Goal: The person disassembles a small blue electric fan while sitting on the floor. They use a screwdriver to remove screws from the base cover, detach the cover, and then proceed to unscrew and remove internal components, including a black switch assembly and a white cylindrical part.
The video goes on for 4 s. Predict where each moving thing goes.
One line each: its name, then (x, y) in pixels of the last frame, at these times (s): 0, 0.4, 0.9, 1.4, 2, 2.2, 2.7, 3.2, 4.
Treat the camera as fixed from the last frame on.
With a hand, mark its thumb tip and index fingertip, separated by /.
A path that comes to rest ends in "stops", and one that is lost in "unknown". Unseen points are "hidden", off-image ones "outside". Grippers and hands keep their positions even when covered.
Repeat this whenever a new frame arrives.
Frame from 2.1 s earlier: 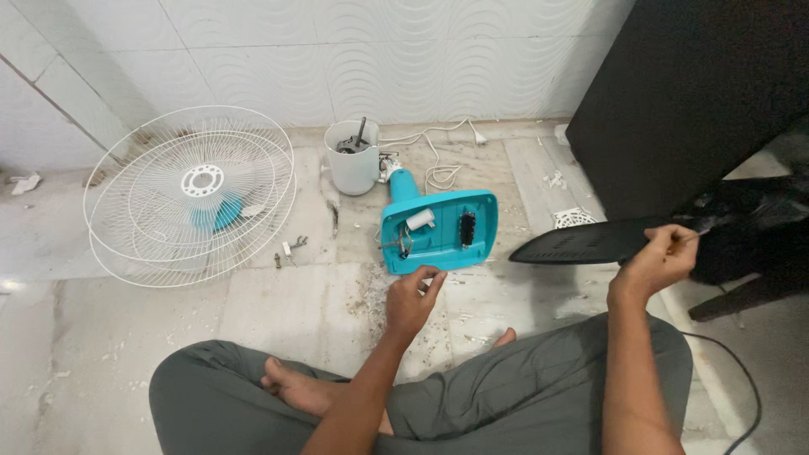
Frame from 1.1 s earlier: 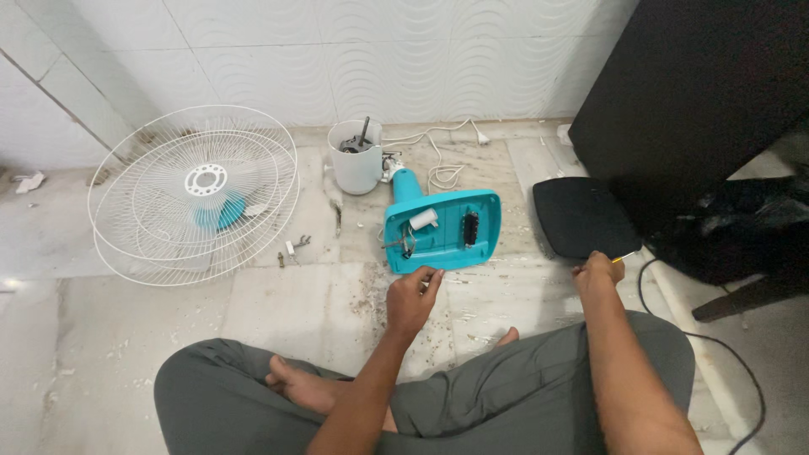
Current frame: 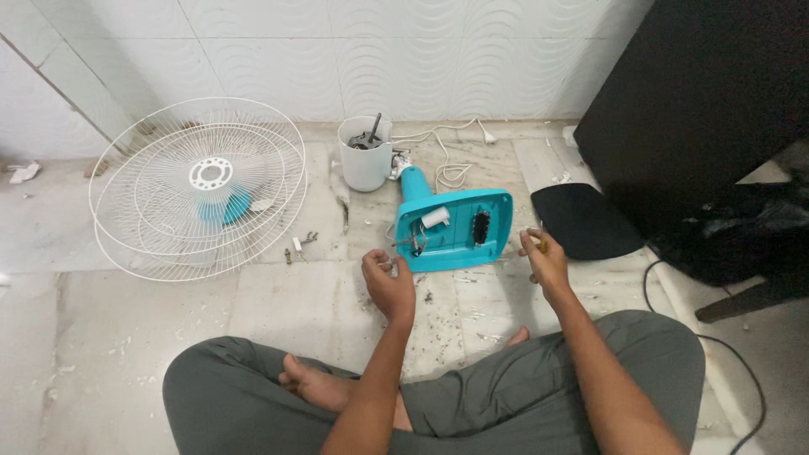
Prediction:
blue fan base: (453, 229) (456, 228) (454, 227) (449, 233) (443, 223) (439, 223) (434, 242) (438, 240) (441, 238)
yellow-handled screwdriver: (541, 243) (522, 251) (520, 252) (518, 253) (531, 242) (523, 245) (499, 258) (506, 251) (477, 259)
left hand: (399, 259)/(386, 253) (402, 259)/(393, 236) (406, 259)/(391, 235) (410, 253)/(385, 230) (411, 251)/(384, 233) (407, 253)/(377, 232) (398, 253)/(368, 238) (413, 260)/(368, 232) (460, 237)/(458, 201)
right hand: (525, 235)/(527, 234) (507, 238)/(512, 232) (508, 237)/(510, 231) (496, 263)/(510, 233) (500, 255)/(510, 220) (496, 255)/(503, 225) (479, 270)/(489, 253) (496, 253)/(504, 246) (480, 250)/(469, 246)

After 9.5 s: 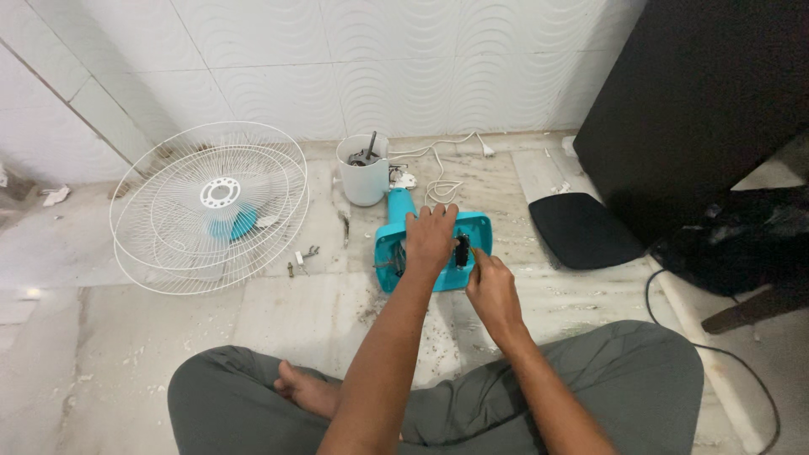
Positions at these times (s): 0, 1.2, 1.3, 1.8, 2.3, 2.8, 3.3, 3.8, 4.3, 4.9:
right hand: (478, 266)/(476, 249) (477, 271)/(478, 267) (474, 270)/(476, 266) (479, 268)/(457, 265) (470, 270)/(475, 273) (487, 262)/(471, 264) (475, 263)/(477, 262) (491, 261)/(471, 264) (480, 264)/(481, 257) (485, 260)/(470, 264)

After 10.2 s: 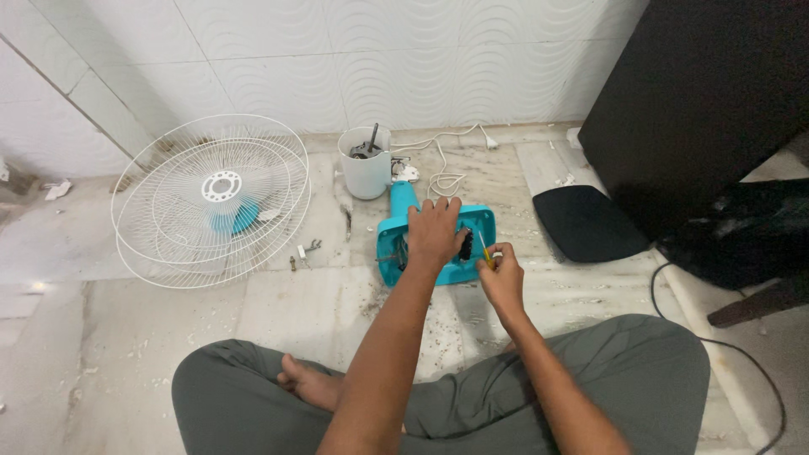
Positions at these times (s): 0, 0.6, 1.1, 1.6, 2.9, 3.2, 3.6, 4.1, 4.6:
yellow-handled screwdriver: (487, 254) (484, 240) (485, 242) (483, 241) (559, 264) (561, 266) (481, 276) (473, 283) (476, 289)
right hand: (479, 259)/(489, 250) (472, 236)/(475, 228) (473, 237)/(476, 227) (470, 235)/(477, 229) (541, 269)/(551, 267) (543, 270)/(552, 270) (481, 281)/(481, 278) (477, 285)/(468, 284) (483, 286)/(465, 283)

